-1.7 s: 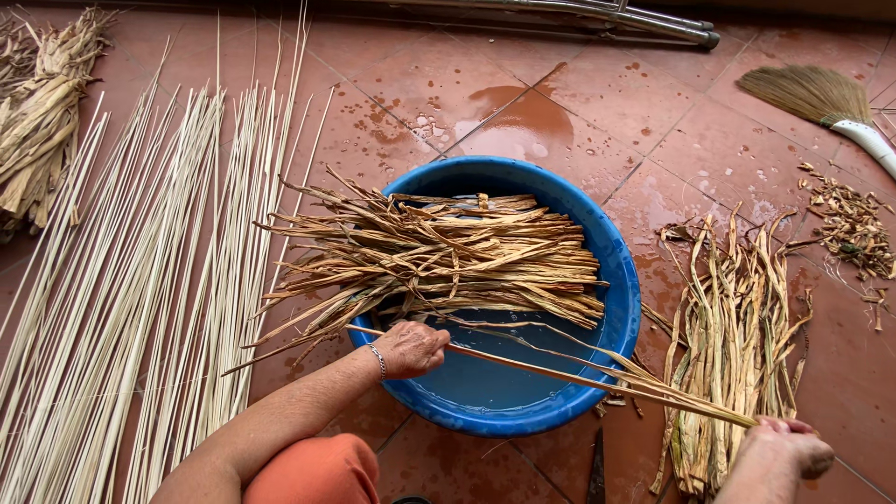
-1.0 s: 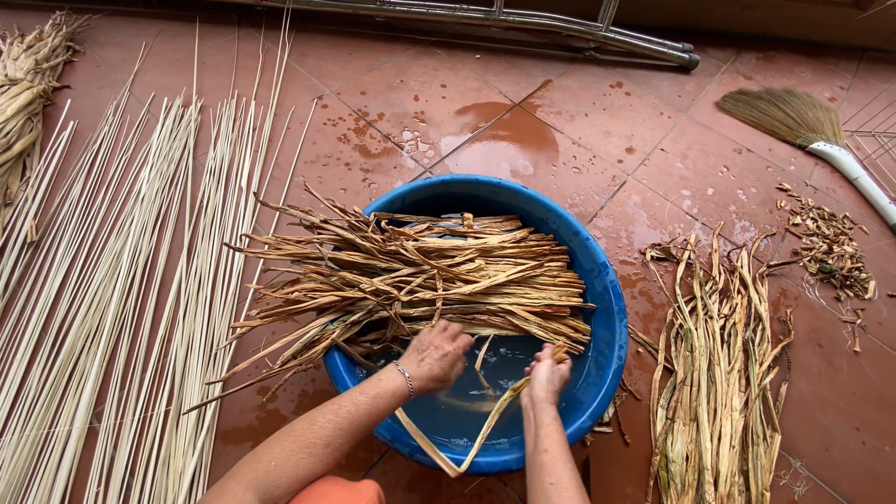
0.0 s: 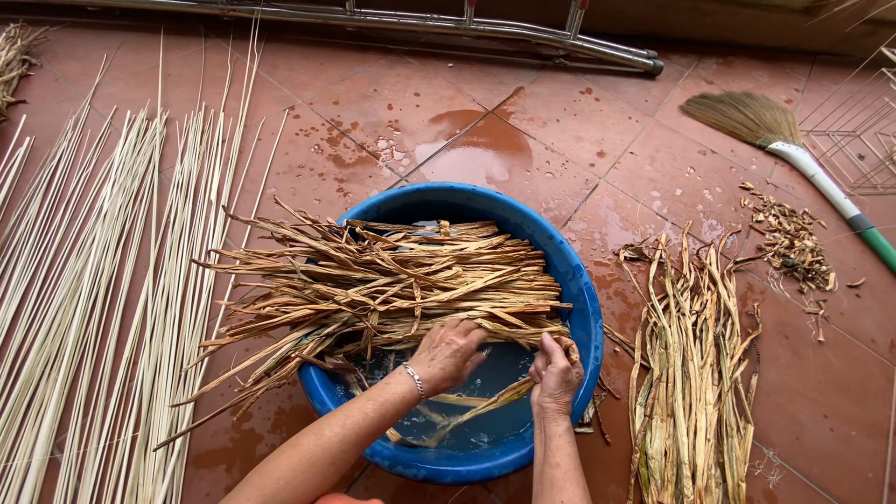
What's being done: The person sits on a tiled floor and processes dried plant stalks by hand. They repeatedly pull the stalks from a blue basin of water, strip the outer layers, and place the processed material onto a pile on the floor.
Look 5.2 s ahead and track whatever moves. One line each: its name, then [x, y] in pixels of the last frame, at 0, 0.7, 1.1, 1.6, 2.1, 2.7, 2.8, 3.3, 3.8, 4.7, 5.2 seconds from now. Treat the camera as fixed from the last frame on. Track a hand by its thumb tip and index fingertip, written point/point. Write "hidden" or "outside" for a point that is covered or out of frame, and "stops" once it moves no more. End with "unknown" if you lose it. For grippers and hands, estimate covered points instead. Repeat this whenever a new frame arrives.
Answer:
bunch of dried tan stalks: [476, 407] [486, 418] [542, 395] [562, 408] [534, 392] [466, 400] [460, 401] [452, 413] [469, 437] [591, 408] [465, 400]
left hand: [486, 359]/[483, 337] [536, 360]/[527, 362] [516, 403]/[508, 400] [449, 409]/[443, 411] [379, 390]/[379, 385] [429, 432]/[444, 394] [431, 435]/[436, 403] [462, 391]/[459, 375] [521, 375]/[514, 373] [458, 407]/[449, 405] [446, 380]/[447, 361]
right hand: [545, 334]/[548, 343] [560, 336]/[544, 341] [666, 363]/[655, 359] [714, 413]/[704, 403] [679, 375]/[658, 369] [536, 352]/[532, 364] [548, 352]/[532, 363] [555, 345]/[553, 354] [538, 354]/[529, 353] [732, 411]/[723, 415] [551, 355]/[538, 356]

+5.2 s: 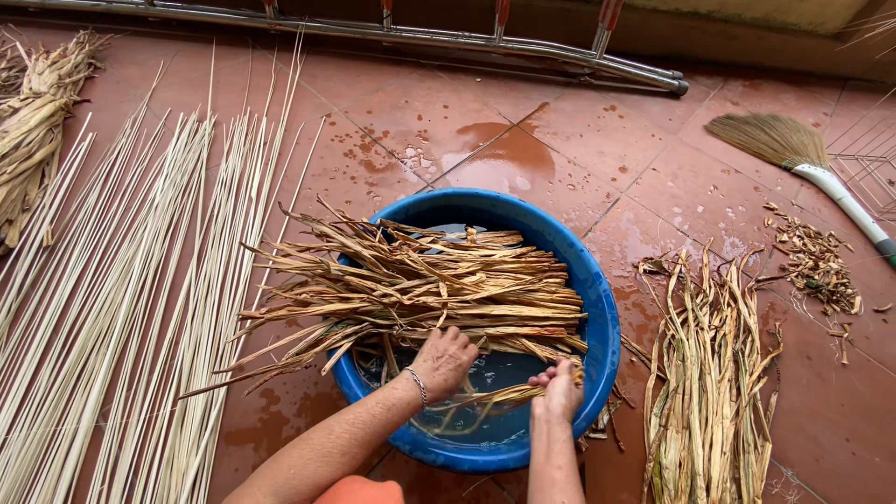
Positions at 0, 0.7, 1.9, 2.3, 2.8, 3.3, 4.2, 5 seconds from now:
bunch of dried tan stalks: [483, 399] [461, 416] [475, 420] [455, 413] [483, 391] [545, 396] [570, 391] [445, 427]
left hand: [465, 377]/[467, 359] [482, 352]/[477, 348] [524, 366]/[529, 363] [532, 387]/[520, 396] [518, 406]/[508, 410] [483, 419]/[474, 426] [403, 382]/[399, 385] [408, 392]/[408, 389]
right hand: [569, 359]/[557, 360] [534, 369]/[532, 382] [537, 363]/[525, 354] [560, 361]/[546, 361] [625, 361]/[621, 359] [714, 400]/[714, 389] [742, 410]/[739, 401] [474, 388]/[462, 364]

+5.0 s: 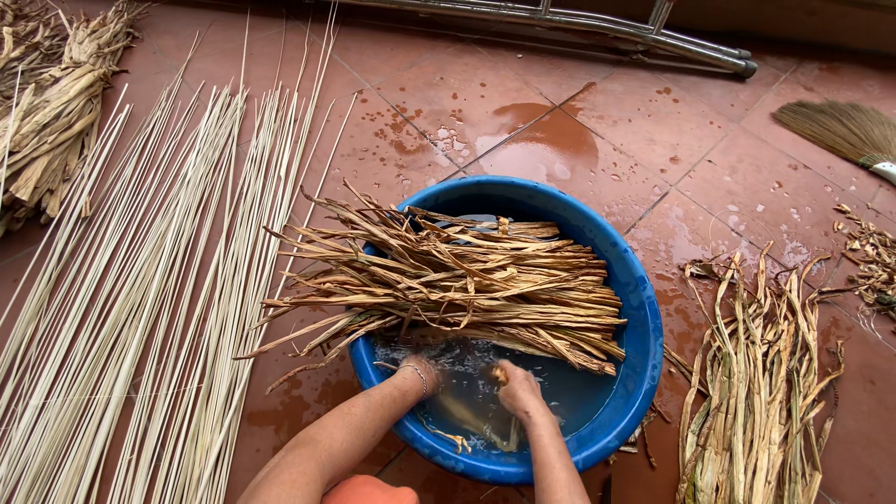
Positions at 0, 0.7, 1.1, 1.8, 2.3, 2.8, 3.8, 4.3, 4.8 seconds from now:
bunch of dried tan stalks: [473, 420] [484, 421] [530, 404] [698, 407] [597, 494] [829, 405] [784, 441] hidden hidden
left hand: [438, 380]/[437, 377] [456, 419]/[475, 371] [520, 405]/[509, 351] [528, 405]/[510, 388] [480, 432]/[470, 418] [766, 382]/[801, 387] [504, 365]/[504, 363] [503, 334]/[507, 328] [439, 381]/[445, 375]
right hand: [507, 385]/[496, 358] [496, 378]/[497, 372] [606, 321]/[601, 317] outside outside outside outside [582, 403]/[583, 402] [567, 376]/[554, 377]

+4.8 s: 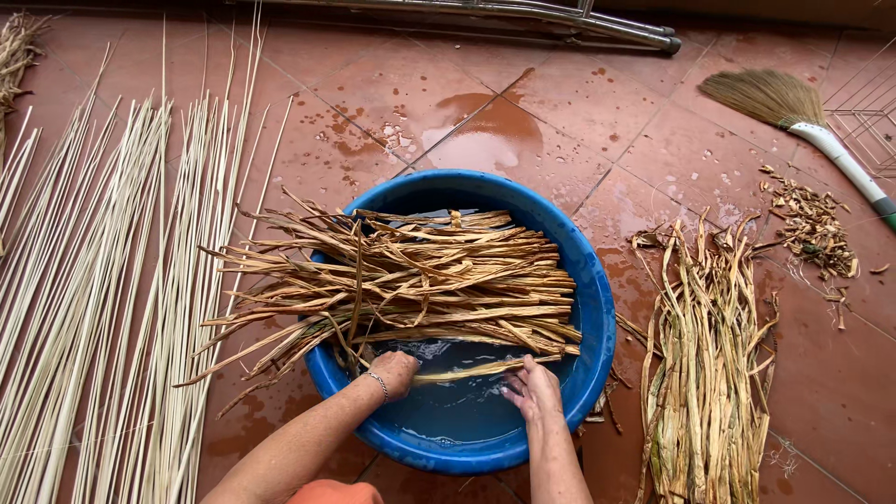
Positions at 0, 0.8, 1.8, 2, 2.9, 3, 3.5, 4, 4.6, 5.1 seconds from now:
bunch of dried tan stalks: [448, 375] [447, 417] [457, 396] [461, 400] [488, 389] [491, 392] [499, 396] [525, 396] [470, 431] [476, 421]
left hand: [403, 382]/[409, 376] [482, 374]/[479, 380] [508, 352]/[504, 369] [521, 360]/[514, 375] [522, 404]/[511, 409] [523, 406]/[513, 408] [520, 411]/[511, 410] [453, 394]/[447, 394] [417, 379]/[420, 371] [473, 328]/[471, 318]
right hand: [528, 357]/[516, 360] [508, 361]/[506, 356] [515, 340]/[498, 339] [535, 340]/[516, 343] [637, 341]/[627, 341] [639, 343]/[633, 344] [697, 383]/[696, 370] [758, 424]/[745, 401] [510, 360]/[508, 349] [550, 337]/[542, 341]

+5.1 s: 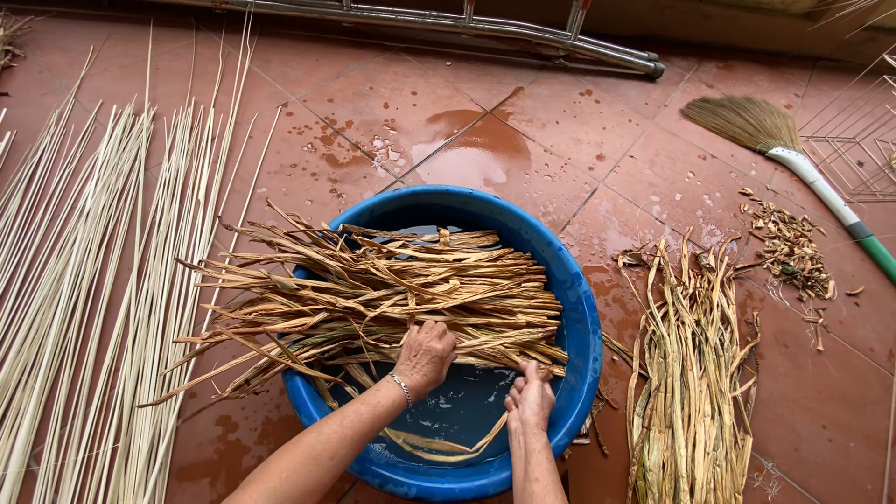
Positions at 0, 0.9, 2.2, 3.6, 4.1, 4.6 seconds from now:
bunch of dried tan stalks: [455, 451] [450, 458] [464, 418] [457, 419] [445, 431] [464, 453]
left hand: [453, 355]/[451, 345] [492, 367]/[493, 374] [489, 441]/[479, 443] [432, 433]/[409, 424] [471, 367]/[473, 349] [517, 364]/[502, 334]
right hand: [532, 362]/[524, 366] [500, 361]/[486, 354] [651, 401]/[649, 394] [534, 369]/[530, 380] [528, 358]/[532, 365] [546, 371]/[549, 369]

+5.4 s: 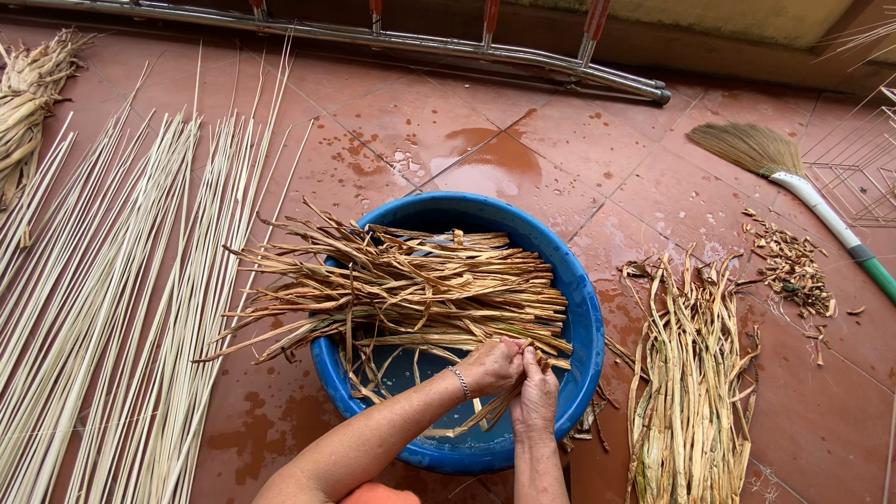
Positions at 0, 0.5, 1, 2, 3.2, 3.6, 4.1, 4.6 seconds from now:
bunch of dried tan stalks: [469, 423] [460, 402] [500, 399] [455, 421] [499, 411] [510, 396] [471, 423] [466, 416]
left hand: [522, 355]/[513, 370] [519, 392]/[508, 400] [481, 415]/[469, 424] [429, 384]/[436, 354] [522, 388]/[511, 391] [461, 393]/[453, 395] [438, 368]/[438, 356] [470, 355]/[477, 352]
right hand: [533, 348]/[521, 342] [577, 352]/[568, 352] [652, 394]/[651, 383] [509, 366]/[510, 378] [598, 364]/[589, 371] [660, 402]/[649, 396] [528, 368]/[528, 370] [542, 361]/[529, 365]

